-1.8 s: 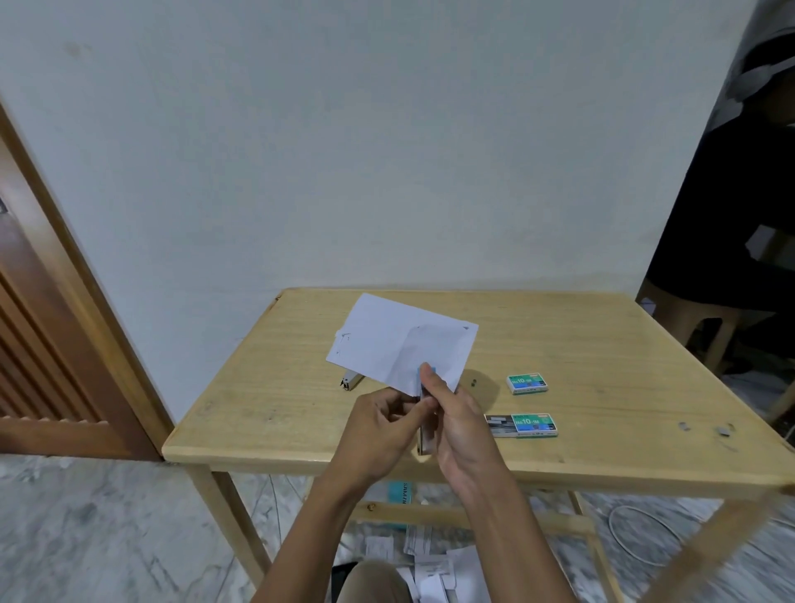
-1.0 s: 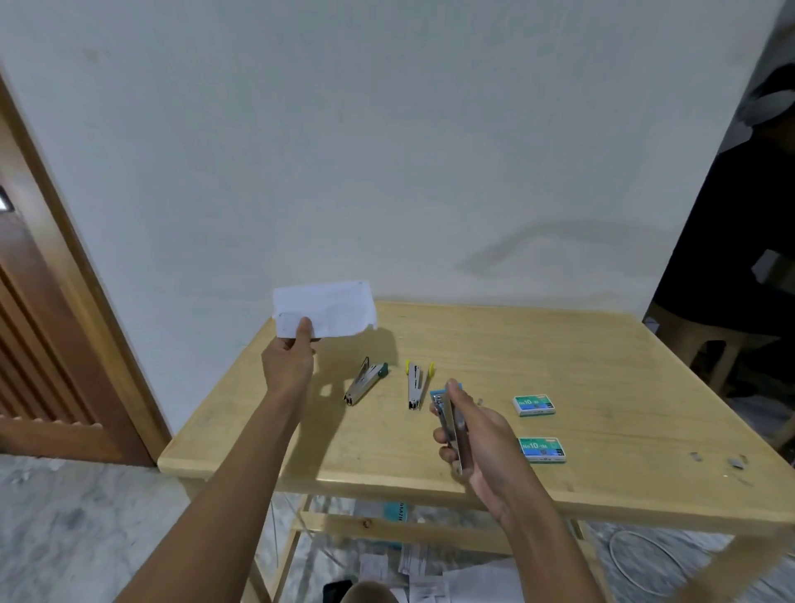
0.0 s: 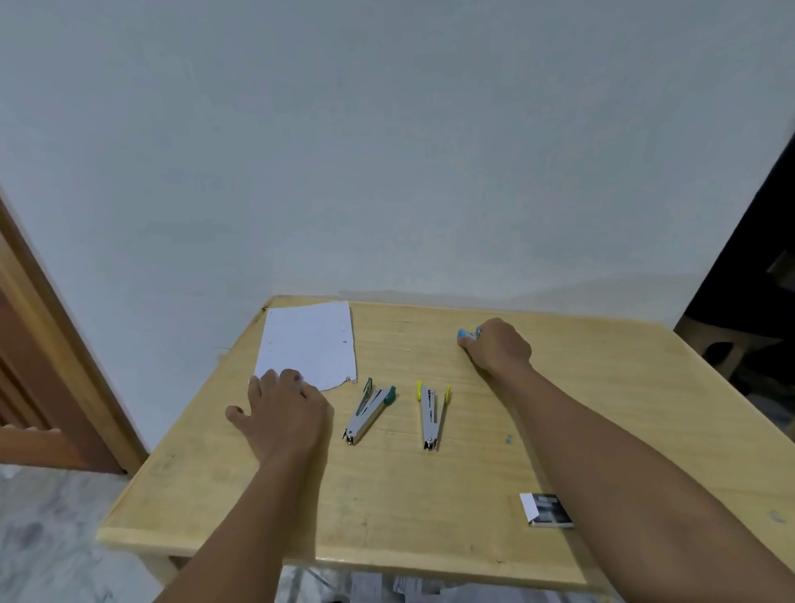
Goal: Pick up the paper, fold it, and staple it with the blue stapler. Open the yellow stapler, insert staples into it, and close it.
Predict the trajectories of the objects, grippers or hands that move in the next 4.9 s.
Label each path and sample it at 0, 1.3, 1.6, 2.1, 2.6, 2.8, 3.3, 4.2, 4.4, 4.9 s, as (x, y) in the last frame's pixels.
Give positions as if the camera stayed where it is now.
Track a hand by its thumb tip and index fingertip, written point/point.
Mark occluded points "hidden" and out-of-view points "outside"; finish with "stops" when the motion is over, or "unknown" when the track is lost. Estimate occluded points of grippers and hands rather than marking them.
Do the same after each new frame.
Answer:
yellow stapler: (432, 416) (429, 415) (447, 413) (527, 514) (539, 589) (545, 587) (530, 576) (493, 587) (490, 547) outside
left hand: (294, 389)/(301, 384) (299, 389)/(302, 381) (306, 369)/(290, 359) (485, 424)/(489, 444) (504, 473)/(508, 498) (510, 477)/(517, 500) (496, 467)/(507, 482) (443, 465)/(450, 489) (393, 438)/(411, 468) (492, 527)/(538, 589)
right hand: (465, 337)/(482, 349) (446, 388)/(456, 402) (455, 363)/(458, 382) (512, 422)/(528, 449) (526, 477)/(527, 459) (538, 481)/(527, 450) (510, 486)/(520, 458) (519, 490)/(520, 470) (551, 479)/(559, 450) (543, 487)/(520, 440)

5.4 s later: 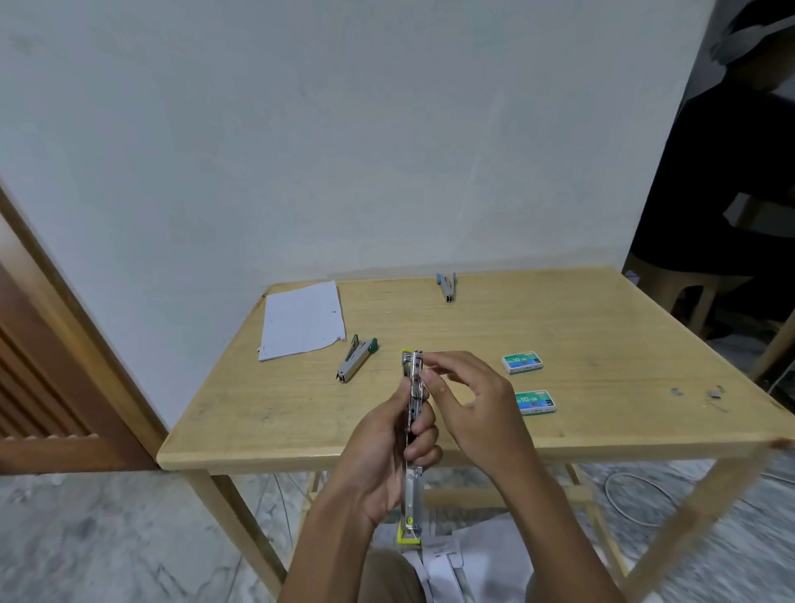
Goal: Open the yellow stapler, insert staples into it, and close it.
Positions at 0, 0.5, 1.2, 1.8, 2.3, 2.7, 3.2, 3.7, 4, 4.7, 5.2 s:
yellow stapler: (412, 441) (404, 438) (401, 434) (401, 437) (403, 435) (404, 435) (407, 436) (424, 385) (436, 377) (401, 393) (397, 392)
left hand: (411, 374)/(424, 415) (396, 371)/(409, 415) (401, 365)/(430, 383) (398, 371)/(421, 384) (402, 372)/(417, 401) (403, 373)/(419, 399) (400, 375)/(421, 410) (420, 381)/(412, 404) (429, 374)/(418, 392) (402, 349)/(411, 363) (398, 347)/(409, 361)
right hand: (423, 373)/(417, 356) (414, 386)/(412, 385) (397, 370)/(395, 337) (402, 374)/(392, 355) (430, 354)/(406, 358) (431, 361)/(407, 367) (424, 377)/(403, 391) (418, 391)/(398, 388) (423, 390)/(413, 385) (468, 344)/(447, 347) (495, 320)/(481, 324)

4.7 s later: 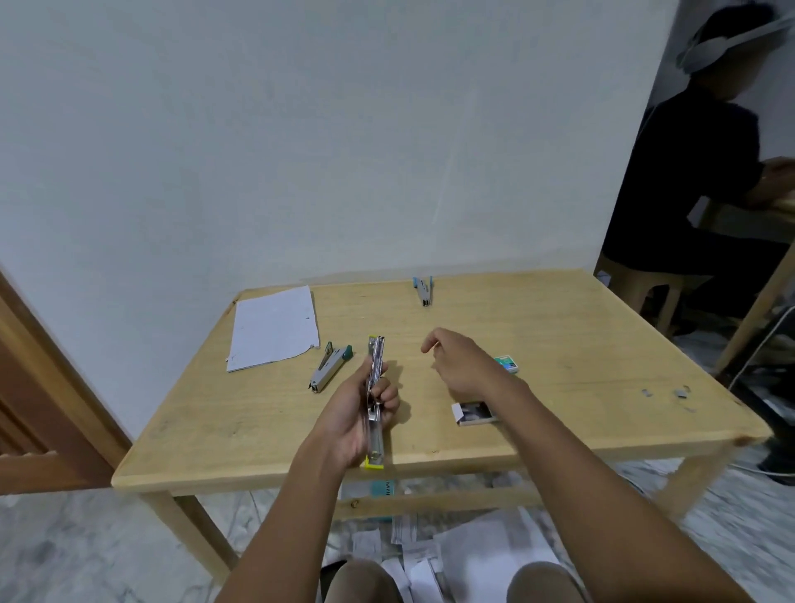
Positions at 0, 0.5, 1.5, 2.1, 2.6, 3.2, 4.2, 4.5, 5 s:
short strip of staples: hidden hidden hidden (467, 398) (467, 390) (462, 383) (397, 366) (397, 366) (395, 355)
left hand: (376, 356)/(386, 371) (373, 354)/(383, 369) (372, 357)/(384, 369) (372, 356)/(383, 370) (373, 357)/(383, 370) (373, 356)/(384, 369) (386, 355)/(386, 379) (392, 363)/(383, 385) (389, 361)/(392, 378)
right hand: (444, 349)/(423, 353) (470, 325)/(456, 330) (465, 399)/(462, 401) (470, 399)/(471, 397) (474, 400)/(474, 401) (468, 393)/(470, 395) (402, 370)/(392, 362) (401, 369)/(395, 357) (398, 350)/(394, 349)

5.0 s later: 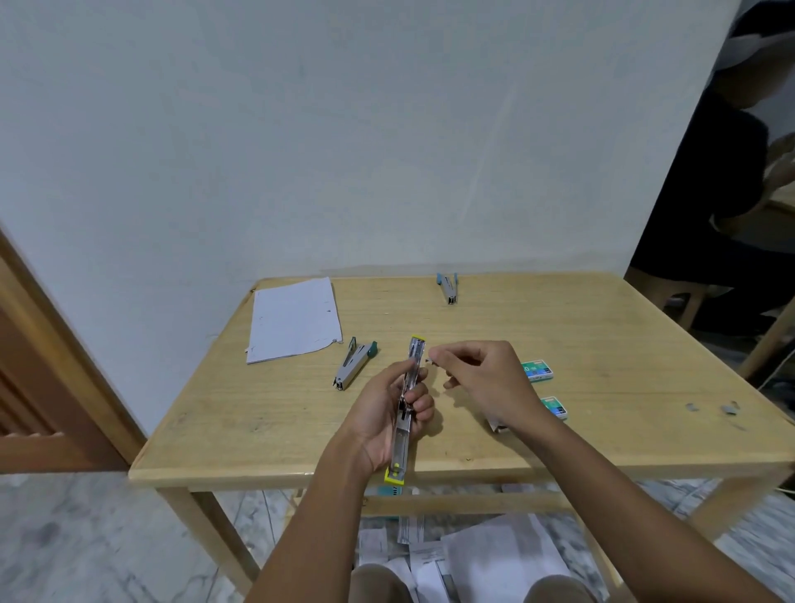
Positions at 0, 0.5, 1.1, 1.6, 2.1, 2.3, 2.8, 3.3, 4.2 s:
left hand: (423, 361)/(426, 380) (421, 366)/(432, 374) (421, 367)/(432, 375) (422, 369)/(436, 372) (421, 368)/(438, 375) (418, 366)/(434, 373) (412, 365)/(432, 373) stops
right hand: (433, 350)/(430, 349) (422, 363)/(417, 358) (419, 365)/(412, 362) (432, 384)/(412, 384) (442, 356)/(426, 347) (427, 387)/(420, 373) (415, 394)/(413, 380) (405, 367)/(404, 363) (426, 362)/(419, 347)

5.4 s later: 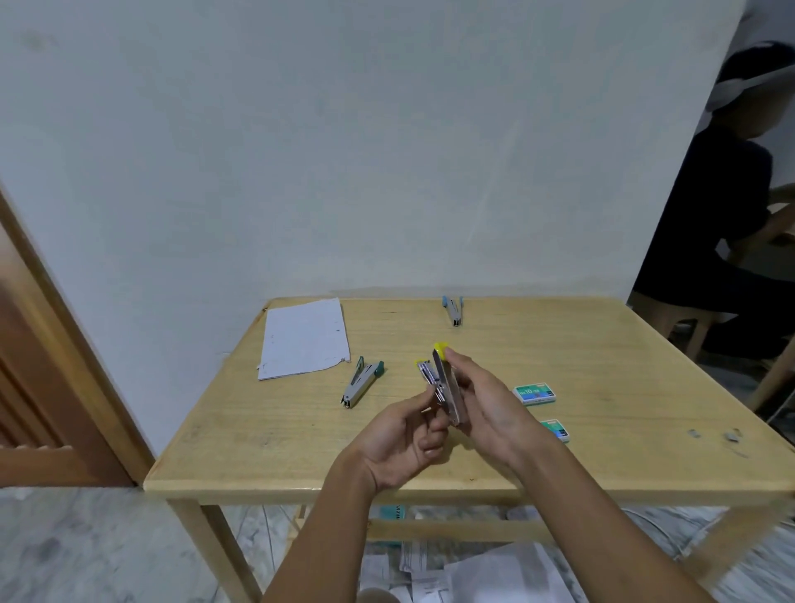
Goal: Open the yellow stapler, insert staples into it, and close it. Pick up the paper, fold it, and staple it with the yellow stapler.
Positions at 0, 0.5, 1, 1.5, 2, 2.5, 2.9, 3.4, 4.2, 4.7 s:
white sheet of paper: (304, 337) (304, 337) (304, 337) (304, 337) (301, 334) (279, 334) (351, 356) (409, 364) (416, 364) (432, 365)
yellow stapler: (445, 387) (444, 390) (439, 392) (426, 359) (429, 352) (450, 364) (458, 343) (506, 351) (505, 391) (518, 384)
left hand: (438, 390)/(451, 404) (443, 387)/(460, 403) (438, 385)/(463, 401) (295, 340)/(266, 349) (303, 350)/(257, 348) (277, 342)/(276, 328) (322, 345)/(333, 328) (376, 334)/(375, 304) (378, 343)/(378, 342) (382, 368)/(370, 397)
right hand: (436, 352)/(425, 374) (440, 353)/(427, 377) (437, 354)/(428, 379) (408, 319)/(409, 339) (420, 314)/(414, 332) (438, 325)/(426, 345) (416, 327)/(421, 316) (461, 334)/(482, 366) (461, 378)/(485, 405) (474, 375)/(502, 394)

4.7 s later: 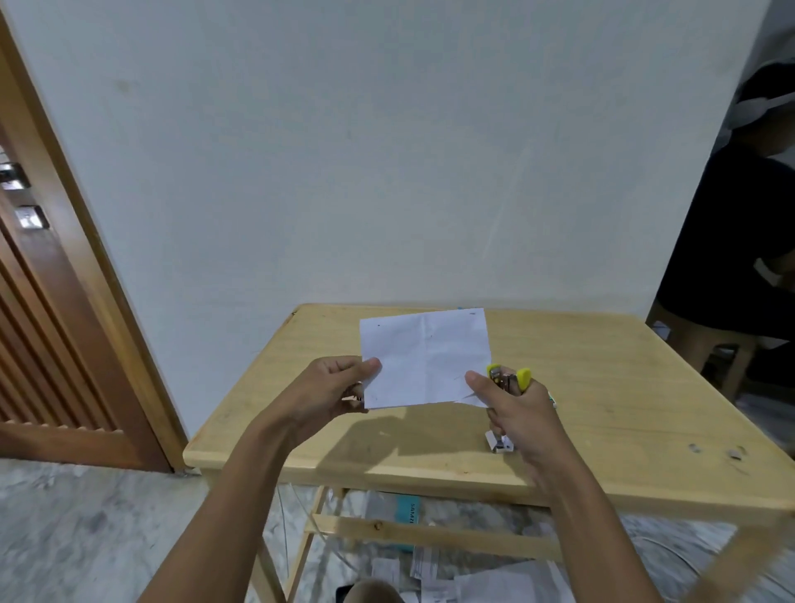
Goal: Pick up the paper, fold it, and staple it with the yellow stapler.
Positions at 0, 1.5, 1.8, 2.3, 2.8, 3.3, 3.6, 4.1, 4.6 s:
white sheet of paper: (425, 359) (410, 338) (413, 344) (420, 343) (406, 343) (324, 357) stops
yellow stapler: (508, 384) (433, 440) (436, 436) (447, 437) (448, 431) (473, 409) (448, 371) (432, 336) (434, 333)
left hand: (386, 362)/(375, 388) (421, 387)/(425, 407) (421, 391)/(427, 402) (413, 383)/(421, 398) (403, 379)/(406, 390) (323, 373)/(308, 386) (314, 376)/(321, 378) (330, 373)/(321, 375) (330, 373)/(321, 375)
right hand: (469, 374)/(493, 392) (433, 391)/(410, 394) (439, 384)/(417, 389) (440, 387)/(426, 390) (452, 383)/(430, 394) (457, 394)/(452, 407) (434, 375)/(455, 388) (420, 332)/(444, 331) (436, 346)/(439, 344)

